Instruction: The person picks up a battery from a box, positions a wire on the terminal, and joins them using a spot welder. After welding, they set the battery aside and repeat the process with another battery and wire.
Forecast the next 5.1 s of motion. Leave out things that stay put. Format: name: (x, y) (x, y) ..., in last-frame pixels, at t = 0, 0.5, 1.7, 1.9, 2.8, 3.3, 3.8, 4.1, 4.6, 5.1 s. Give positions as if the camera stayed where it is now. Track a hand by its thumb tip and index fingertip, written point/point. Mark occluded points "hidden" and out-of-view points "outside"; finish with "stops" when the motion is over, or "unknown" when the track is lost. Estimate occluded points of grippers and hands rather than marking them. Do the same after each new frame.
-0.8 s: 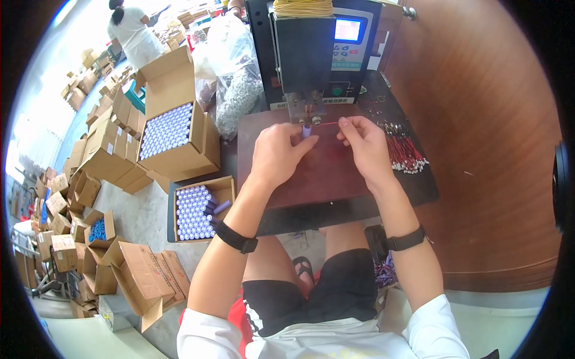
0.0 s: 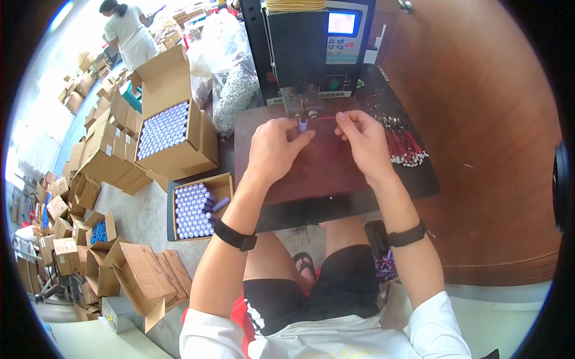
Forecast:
purple cylindrical battery: (303, 127) (424, 218) hidden hidden hidden hidden hidden hidden hidden hidden
red wire with white connector: (326, 118) (436, 214) hidden hidden hidden hidden hidden hidden hidden hidden
purple cylindrical battery: (220, 205) (220, 205) hidden hidden (301, 128) (302, 127) (303, 125) (300, 129) (292, 129) (299, 127)
red wire with white connector: hidden hidden hidden (420, 154) (344, 112) (339, 113) (339, 112) (336, 112) (330, 129) (317, 127)
left hand: (310, 135)/(296, 136) (314, 153)/(314, 140) (225, 203)/(220, 199) (218, 195)/(213, 188) (301, 138)/(290, 133) (303, 134)/(289, 133) (302, 135)/(293, 129) (299, 139)/(293, 133) (298, 136)/(292, 129) (304, 137)/(295, 132)
right hand: (339, 115)/(334, 121) (443, 205)/(441, 209) (411, 165)/(409, 164) (427, 153)/(424, 156) (355, 114)/(352, 115) (350, 114)/(348, 114) (351, 113)/(350, 114) (348, 116)/(344, 119) (338, 132)/(337, 136) (327, 130)/(328, 133)

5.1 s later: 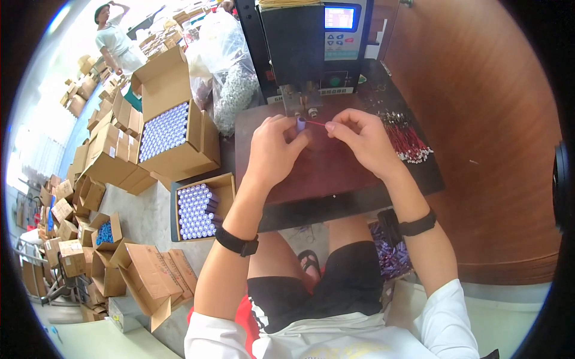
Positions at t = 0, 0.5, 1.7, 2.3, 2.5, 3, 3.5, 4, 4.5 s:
purple cylindrical battery: hidden hidden hidden hidden hidden (217, 178) (287, 140) (287, 139) (290, 134)
red wire with white connector: hidden hidden hidden hidden hidden (418, 124) (384, 135) (403, 125) (364, 120)
left hand: (306, 135)/(297, 129) (308, 135)/(298, 132) (310, 153)/(309, 145) (270, 152)/(273, 144) (213, 183)/(213, 174) (219, 182)/(216, 177) (291, 147)/(283, 139) (292, 145)/(283, 141) (295, 144)/(285, 139)
right hand: (330, 127)/(330, 130) (330, 125)/(330, 128) (418, 194)/(421, 197) (400, 163)/(401, 160) (412, 152)/(412, 156) (422, 131)/(416, 135) (394, 138)/(387, 137) (415, 125)/(406, 125) (371, 127)/(366, 129)

